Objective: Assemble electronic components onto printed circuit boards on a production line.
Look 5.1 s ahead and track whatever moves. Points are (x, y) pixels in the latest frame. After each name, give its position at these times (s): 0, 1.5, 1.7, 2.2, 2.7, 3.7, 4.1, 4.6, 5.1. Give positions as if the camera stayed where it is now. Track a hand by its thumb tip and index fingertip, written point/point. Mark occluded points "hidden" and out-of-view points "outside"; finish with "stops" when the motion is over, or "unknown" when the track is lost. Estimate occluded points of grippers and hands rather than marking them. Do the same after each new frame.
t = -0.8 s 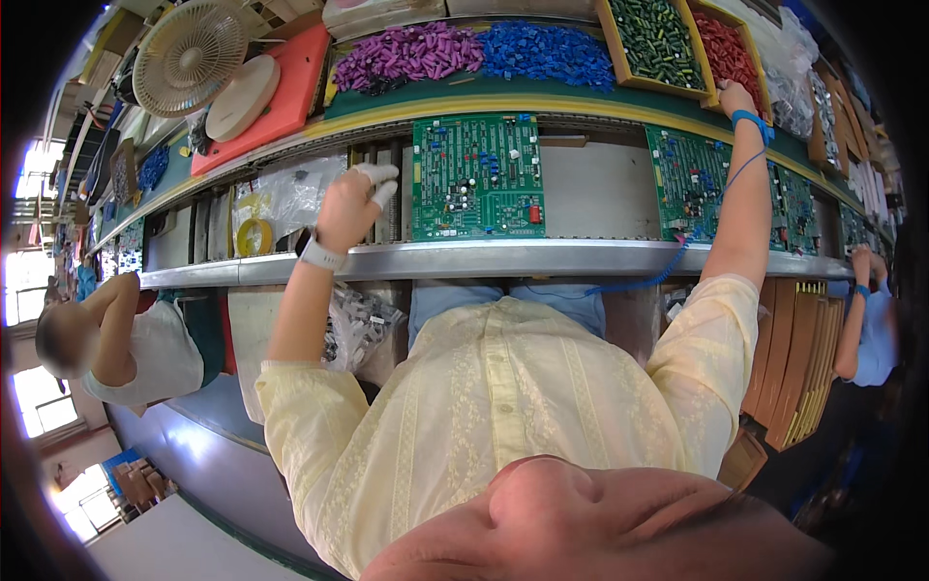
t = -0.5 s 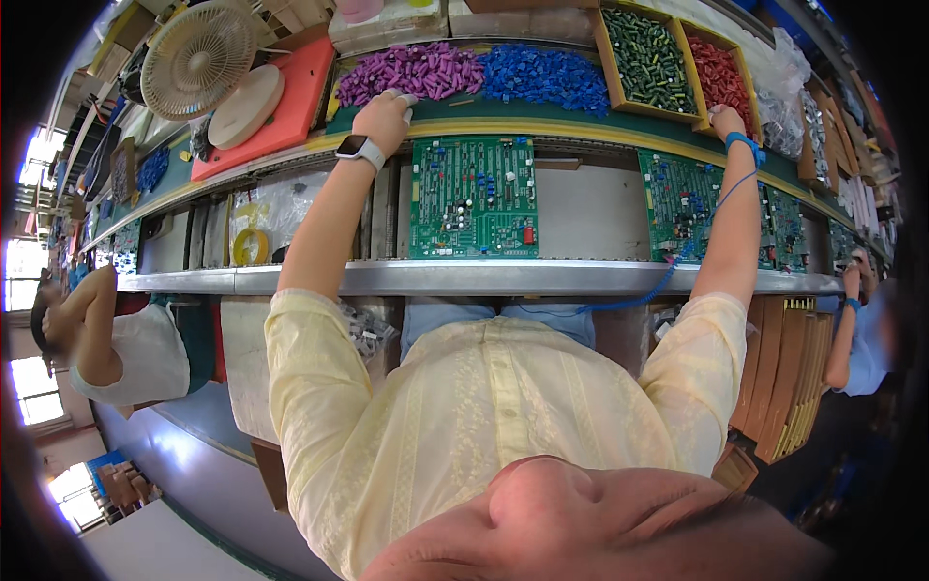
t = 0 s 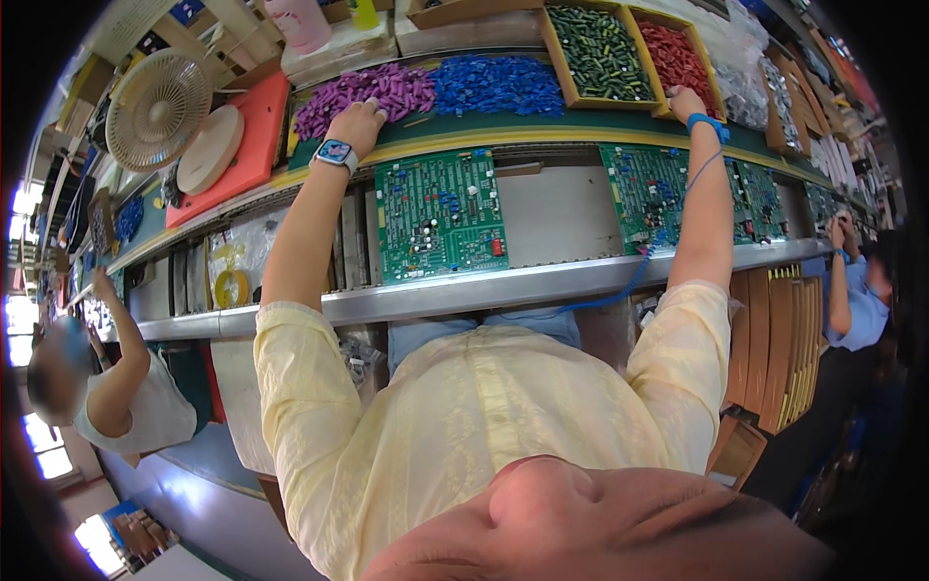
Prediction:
clear plastic bag of grey components: (647, 309) (647, 309) (647, 309) (647, 309) (647, 309) (670, 336) (667, 334) (671, 340) (726, 336)
small grey component: hidden hidden hidden hidden hidden hidden hidden (328, 287) (343, 248)
left hand: (374, 122)/(379, 114) (394, 273)/(399, 266) (398, 276)/(402, 270) (336, 295)/(333, 273) (297, 388)/(296, 386) (311, 376)/(311, 371) (285, 387)/(285, 377) (312, 286)/(318, 252) (353, 264)/(356, 228)
right hand: (668, 101)/(668, 96) (668, 78)/(666, 63) (695, 92)/(696, 80) (715, 152)/(717, 136) (704, 321)/(706, 314) (702, 335)/(707, 327) (685, 337)/(688, 331) (685, 350)/(694, 350) (709, 340)/(717, 337)

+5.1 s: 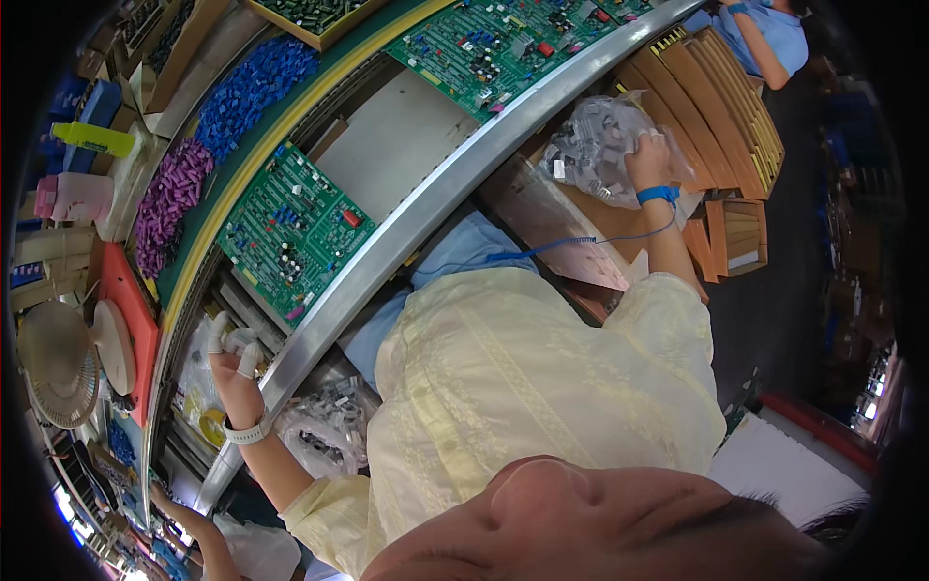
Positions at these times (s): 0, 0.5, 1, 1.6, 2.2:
clear plastic bag of grey components: (602, 150) (601, 152) (616, 162) (621, 160) (619, 185)
small grey component: (237, 343) (229, 335) (226, 317) (221, 324) (220, 325)
left hand: (254, 347)/(234, 318) (242, 338)/(225, 315) (235, 318)/(221, 295) (229, 325)/(216, 304) (230, 324)/(217, 303)
right hand: (633, 145)/(639, 136) (621, 165)/(619, 159) (609, 106)/(609, 104) (586, 83)/(584, 86) (612, 161)/(614, 154)

